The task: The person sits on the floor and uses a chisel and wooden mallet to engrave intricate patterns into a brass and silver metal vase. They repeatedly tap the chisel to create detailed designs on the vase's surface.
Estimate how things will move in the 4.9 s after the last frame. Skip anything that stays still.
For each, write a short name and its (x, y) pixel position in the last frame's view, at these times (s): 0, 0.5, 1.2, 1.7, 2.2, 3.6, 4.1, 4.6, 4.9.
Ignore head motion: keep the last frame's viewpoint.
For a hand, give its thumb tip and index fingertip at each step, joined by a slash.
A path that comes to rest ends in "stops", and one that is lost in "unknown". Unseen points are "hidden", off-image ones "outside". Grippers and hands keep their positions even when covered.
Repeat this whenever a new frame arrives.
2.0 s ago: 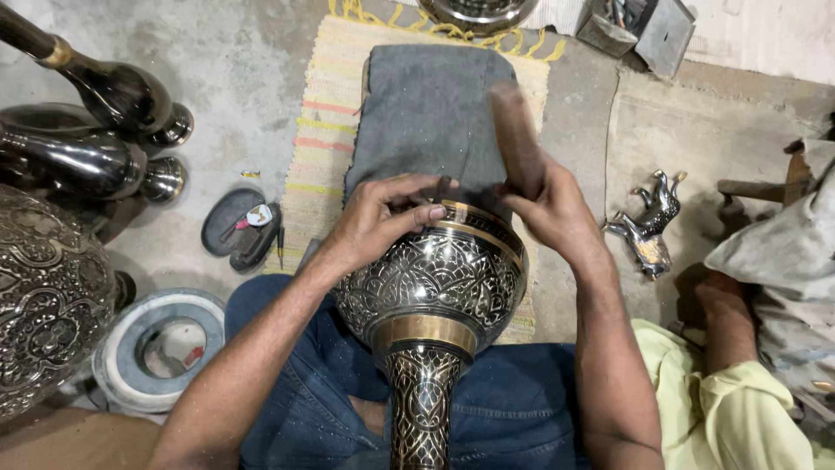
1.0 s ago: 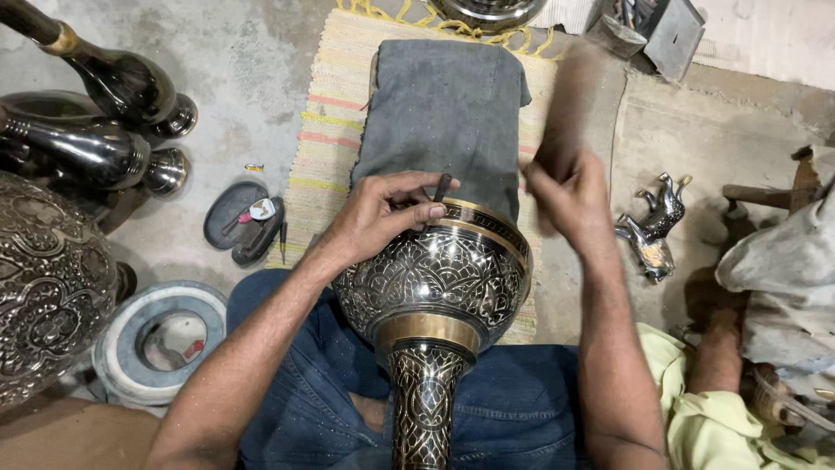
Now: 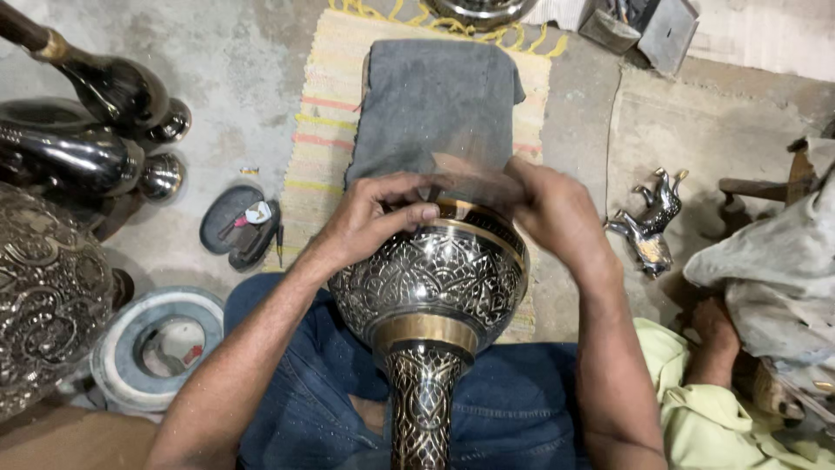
wooden mallet stick: (485, 183) (489, 188) (489, 177) (522, 200) (537, 200) (534, 213) (545, 195) (580, 174) (522, 212)
small metal chisel: (432, 192) (433, 200) (432, 195) (475, 218) (463, 221) (473, 225) (480, 218) (481, 215) (473, 223)
left hand: (433, 217)/(442, 189) (435, 218)/(437, 201) (436, 213)/(420, 185) (479, 241)/(470, 209) (473, 241)/(464, 214) (477, 243)/(470, 224) (479, 242)/(476, 211) (477, 241)/(472, 212) (481, 242)/(470, 213)
right hand: (515, 209)/(514, 182) (517, 206)/(515, 178) (524, 199)/(526, 166) (535, 224)/(537, 184) (557, 225)/(557, 196) (562, 228)/(565, 206) (551, 222)/(565, 206) (545, 217)/(565, 191) (543, 238)/(551, 214)

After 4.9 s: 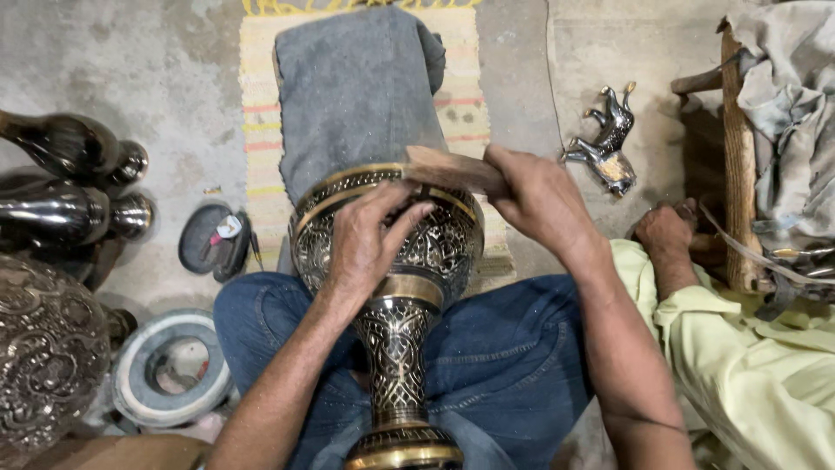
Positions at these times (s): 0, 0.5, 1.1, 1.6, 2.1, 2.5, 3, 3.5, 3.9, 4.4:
wooden mallet stick: (467, 172) (468, 176) (501, 142) (470, 182) (471, 185) (561, 125) (480, 185) (515, 140) (505, 149) (546, 233)
small metal chisel: (417, 196) (423, 198) (425, 192) (423, 201) (419, 204) (428, 191) (425, 200) (427, 195) (306, 223) hidden
left hand: (429, 212)/(414, 187) (426, 215)/(417, 192) (426, 219)/(419, 188) (428, 221)/(418, 193) (425, 221)/(424, 196) (425, 219)/(421, 188) (427, 221)/(420, 190) (424, 223)/(420, 192) (329, 221)/(318, 212) (304, 206)/(300, 201)
right hand: (495, 193)/(493, 167) (496, 187)/(497, 172) (483, 196)/(490, 184) (490, 200)/(493, 176) (487, 196)/(489, 182) (511, 159)/(520, 155) (503, 195)/(503, 178) (503, 186)/(498, 171) (515, 184)/(534, 159) (522, 208)/(532, 179)

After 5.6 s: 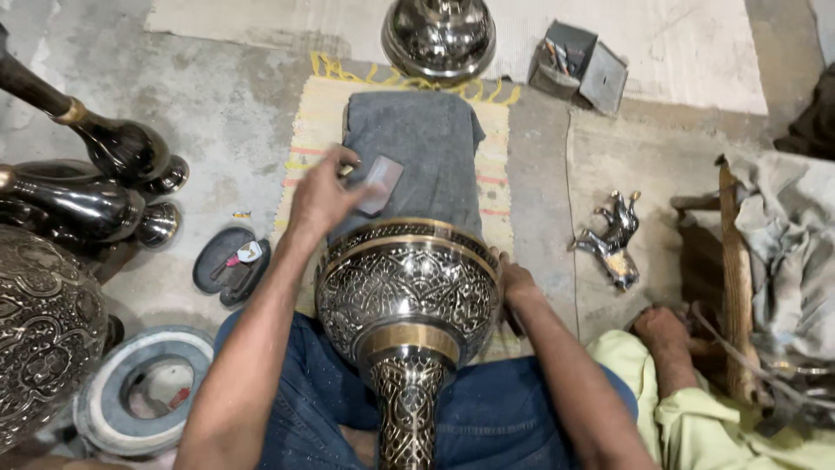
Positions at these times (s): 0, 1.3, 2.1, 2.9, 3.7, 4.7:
engraved black and brass vase: (408, 311) (408, 311) (405, 333) (424, 335) (420, 331) (417, 329)
small metal chisel: (344, 170) (346, 202) (396, 294) (398, 312) (376, 321) (396, 325)
gray rectangular sharpening stone: (378, 184) (376, 201) (409, 311) (433, 313) (424, 307) (418, 303)
left hand: (377, 189)/(352, 158) (354, 212)/(340, 189) (424, 315)/(387, 290) (395, 328)/(397, 303) (385, 341)/(390, 321) (395, 343)/(401, 314)
right hand: (491, 277)/(493, 246) (487, 241)/(495, 213) (405, 347)/(431, 265) (391, 349)/(423, 266) stops

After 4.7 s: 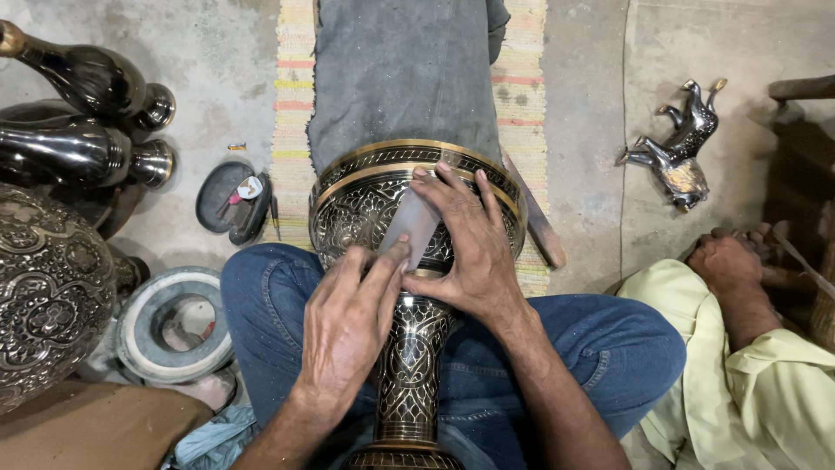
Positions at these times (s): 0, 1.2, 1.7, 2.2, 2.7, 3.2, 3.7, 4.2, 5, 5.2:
left hand: (395, 274)/(399, 242) (391, 264)/(391, 233) (387, 269)/(388, 243) (387, 273)/(389, 245) (385, 269)/(387, 243) (388, 263)/(388, 234) (386, 270)/(387, 243) (391, 256)/(392, 227) (388, 268)/(390, 239) (391, 264)/(390, 235)

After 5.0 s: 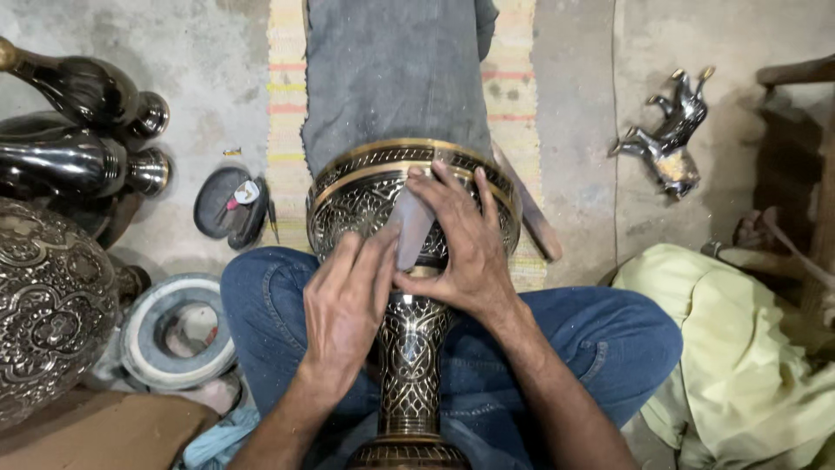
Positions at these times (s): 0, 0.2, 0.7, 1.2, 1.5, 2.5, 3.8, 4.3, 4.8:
left hand: (386, 270)/(386, 242) (389, 267)/(386, 238) (386, 268)/(383, 240) (390, 265)/(387, 240) (388, 265)/(385, 238) (389, 267)/(384, 244) (388, 258)/(386, 236) (397, 226)/(395, 202) (378, 241)/(382, 216)

